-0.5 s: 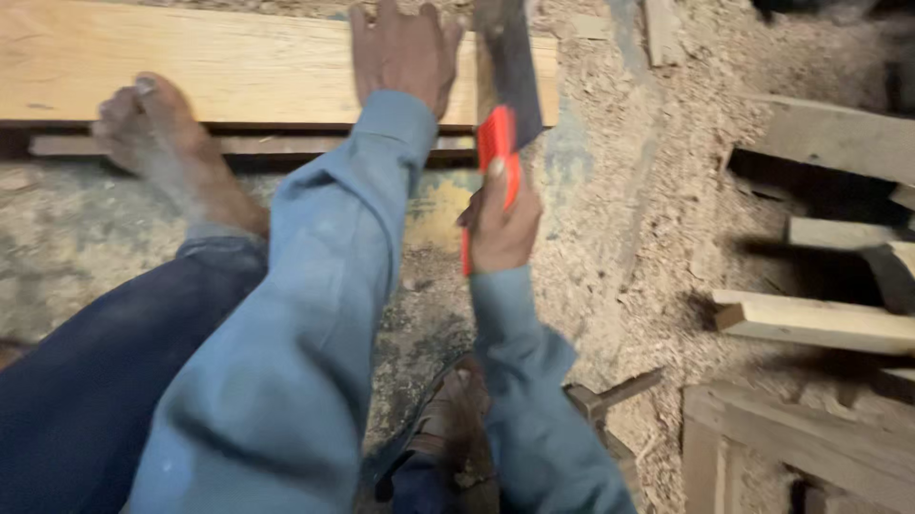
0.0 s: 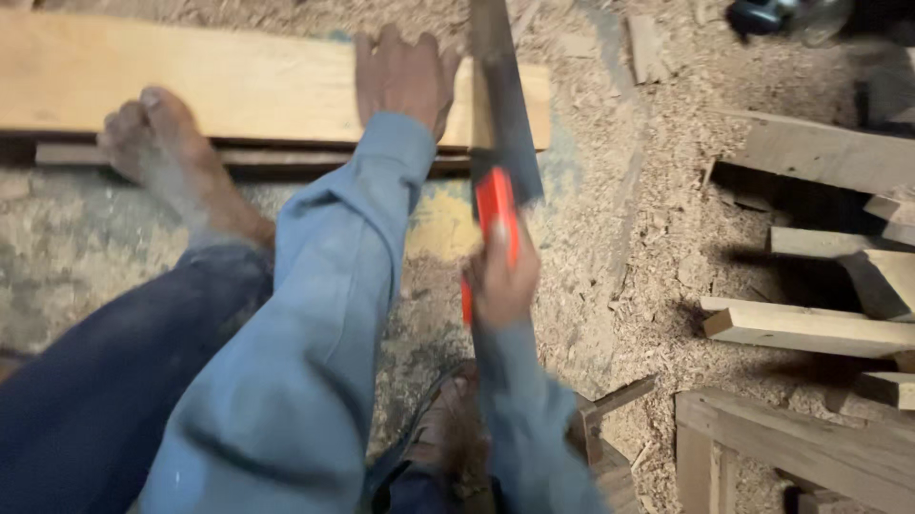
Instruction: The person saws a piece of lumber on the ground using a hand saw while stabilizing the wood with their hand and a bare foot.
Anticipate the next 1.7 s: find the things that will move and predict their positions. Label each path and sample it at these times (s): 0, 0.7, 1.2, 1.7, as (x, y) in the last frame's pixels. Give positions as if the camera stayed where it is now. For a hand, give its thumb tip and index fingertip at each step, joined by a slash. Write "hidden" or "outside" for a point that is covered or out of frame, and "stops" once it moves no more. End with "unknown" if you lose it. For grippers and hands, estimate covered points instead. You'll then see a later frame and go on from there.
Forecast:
hand saw with orange handle: (503, 143) (504, 170) (498, 298) (497, 149)
right hand: (500, 229)/(480, 230) (502, 247)/(484, 257) (491, 394)/(473, 382) (486, 237)/(468, 241)

